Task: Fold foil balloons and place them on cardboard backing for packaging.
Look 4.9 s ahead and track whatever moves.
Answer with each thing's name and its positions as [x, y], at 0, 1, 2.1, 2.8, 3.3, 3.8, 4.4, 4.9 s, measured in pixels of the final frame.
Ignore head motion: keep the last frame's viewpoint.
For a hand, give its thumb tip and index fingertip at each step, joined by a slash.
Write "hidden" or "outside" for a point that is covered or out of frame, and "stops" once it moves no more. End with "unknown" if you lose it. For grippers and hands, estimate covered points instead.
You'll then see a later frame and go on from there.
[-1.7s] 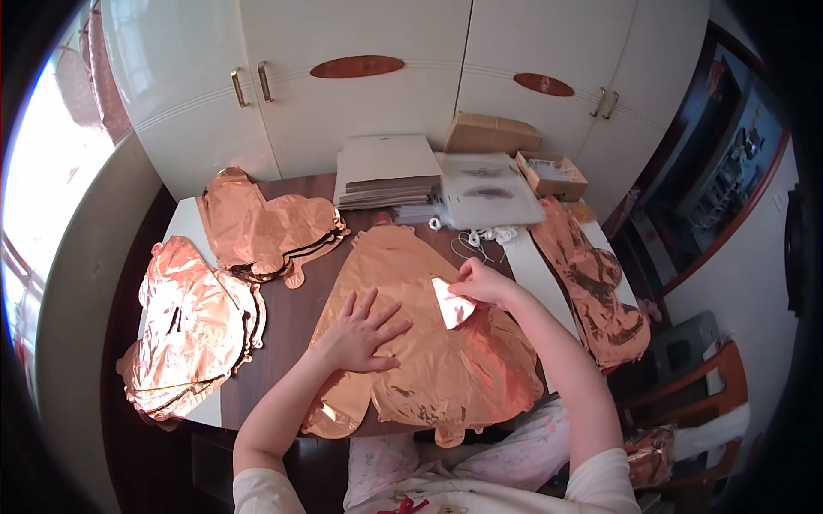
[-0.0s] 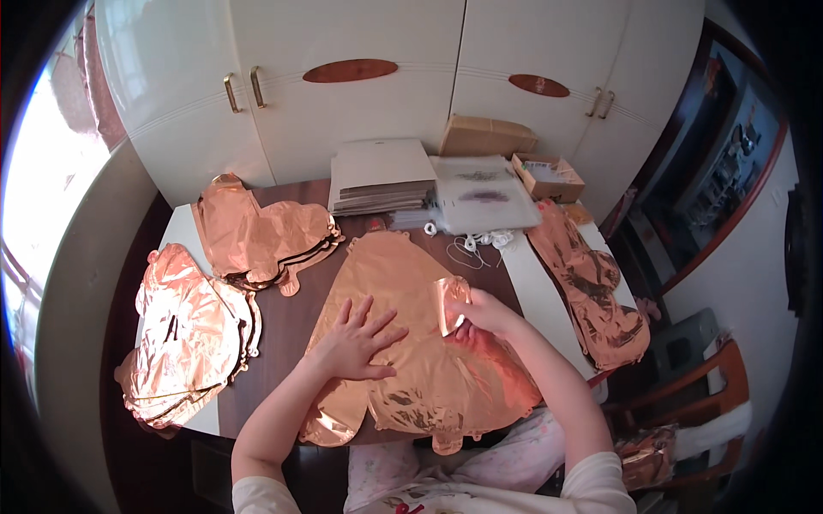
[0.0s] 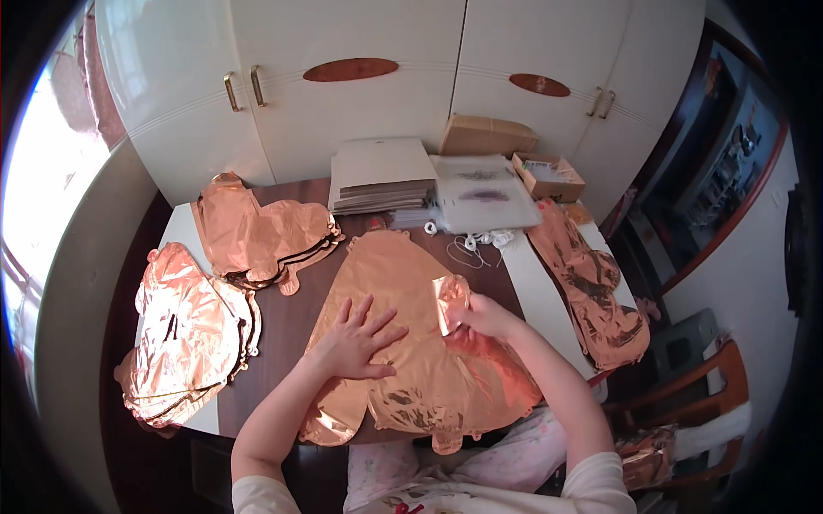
right hand: [444, 312]/[443, 307] [434, 327]/[440, 297] [427, 328]/[420, 305] [439, 345]/[419, 276] [434, 353]/[421, 285] [467, 406]/[460, 365] [499, 406]/[520, 368] [478, 427]/[511, 384]

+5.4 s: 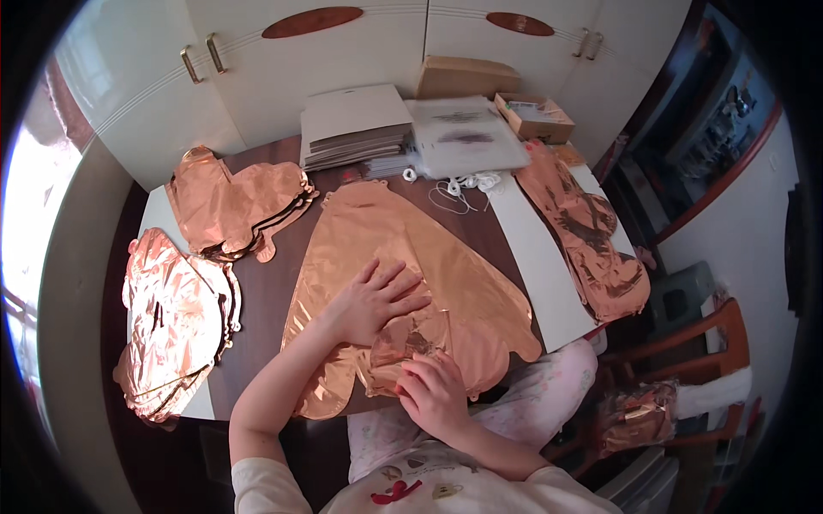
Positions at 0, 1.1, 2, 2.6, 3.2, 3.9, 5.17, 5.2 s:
rose gold foil balloon: [391, 296] [385, 297] [392, 298] [391, 296] [392, 296] [383, 297] [373, 301] [373, 299]
right hand: [403, 391]/[406, 381] [439, 361]/[436, 340] [480, 361]/[498, 352] [390, 374]/[406, 369] [440, 367]/[436, 348] [471, 321]/[487, 281] [397, 347]/[401, 334] [396, 347]/[401, 334]

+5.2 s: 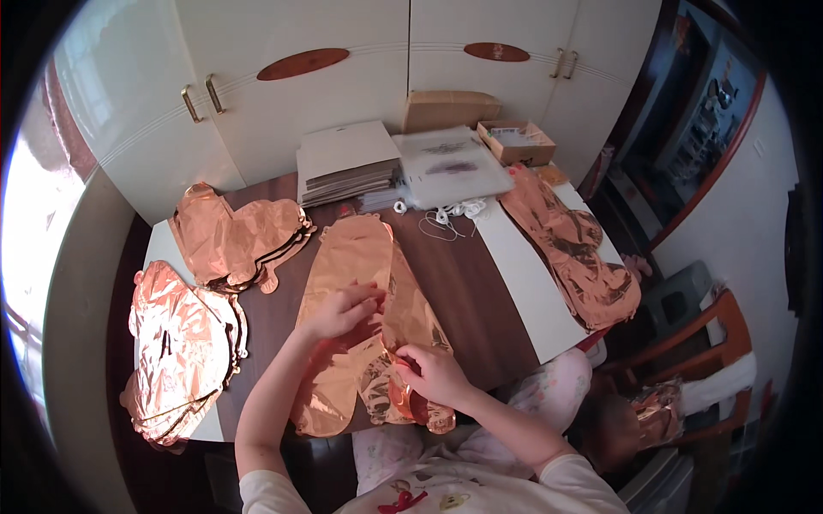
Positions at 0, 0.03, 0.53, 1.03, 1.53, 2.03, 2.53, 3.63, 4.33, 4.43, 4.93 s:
left hand: [379, 311]/[384, 296] [377, 304]/[382, 292] [392, 281]/[378, 280] [390, 287]/[377, 284] [393, 287]/[377, 283] [395, 287]/[378, 285] [433, 342]/[438, 309] [428, 334]/[421, 301] [429, 325]/[420, 283] [426, 316]/[413, 275] [412, 273]/[385, 228]
right hand: [396, 367]/[400, 355] [395, 367]/[399, 355] [421, 356]/[417, 349] [452, 350]/[429, 340] [454, 349]/[434, 337] stops

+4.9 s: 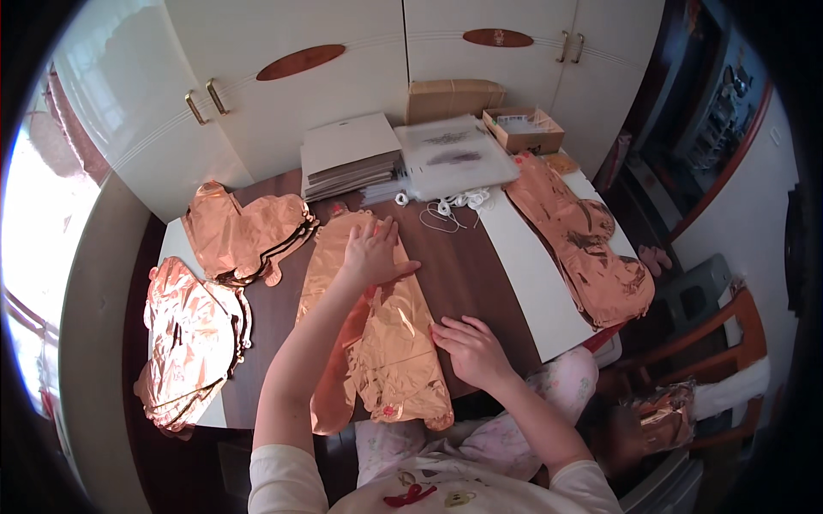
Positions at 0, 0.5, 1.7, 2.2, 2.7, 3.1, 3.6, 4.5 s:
left hand: [415, 266]/[390, 222] [433, 296]/[409, 248] [355, 357]/[335, 298] [374, 349]/[357, 289] [358, 365]/[345, 301] [359, 366]/[347, 303] [370, 362]/[358, 301] [325, 437]/[323, 433]
right hand: [449, 345]/[437, 337] [453, 346]/[440, 338] [432, 308]/[430, 284] [432, 304]/[434, 277] [412, 335]/[419, 298] [418, 321]/[420, 286] [413, 317]/[423, 275] [403, 353]/[405, 291]

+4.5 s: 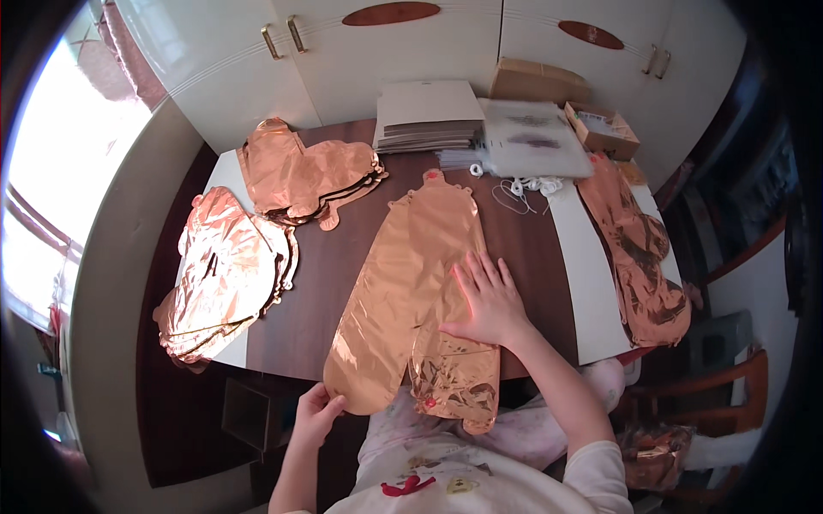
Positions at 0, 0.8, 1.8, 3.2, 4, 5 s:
rose gold foil balloon: [424, 299] [445, 292] stops
left hand: [344, 397]/[343, 392] [449, 350]/[442, 327] [420, 333]/[411, 261] [422, 295]/[402, 235] [418, 290]/[416, 246] [417, 280]/[399, 230]
right hand: [444, 326]/[460, 263] [461, 319]/[453, 312] [460, 332]/[457, 323] [466, 223]/[470, 200] unknown

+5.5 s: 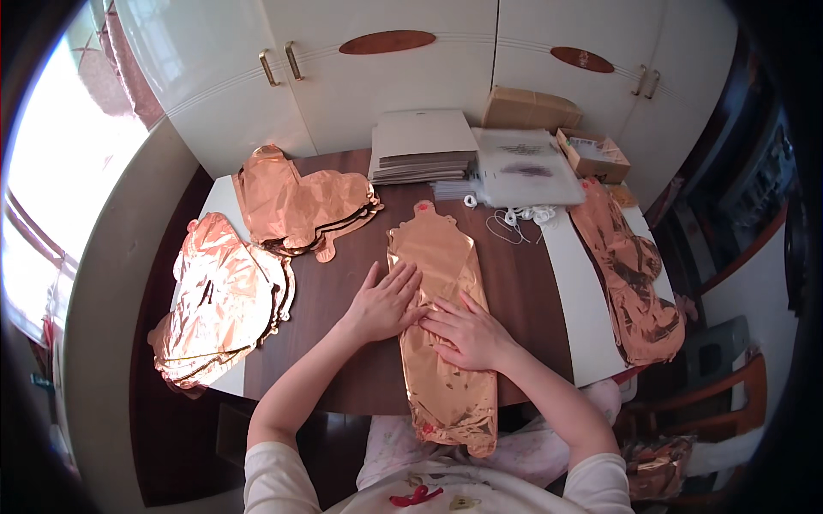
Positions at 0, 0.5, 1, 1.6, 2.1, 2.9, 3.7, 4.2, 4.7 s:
left hand: [423, 311]/[414, 270] [406, 300]/[387, 250] [414, 343]/[410, 289] [416, 364]/[407, 299] unknown
right hand: [438, 346]/[423, 320] [437, 347]/[424, 320] [439, 347]/[425, 318] [438, 348]/[424, 317] [478, 313]/[476, 296] [467, 325]/[461, 299] [467, 317]/[462, 289] [467, 260]/[465, 237] [490, 366]/[483, 335]

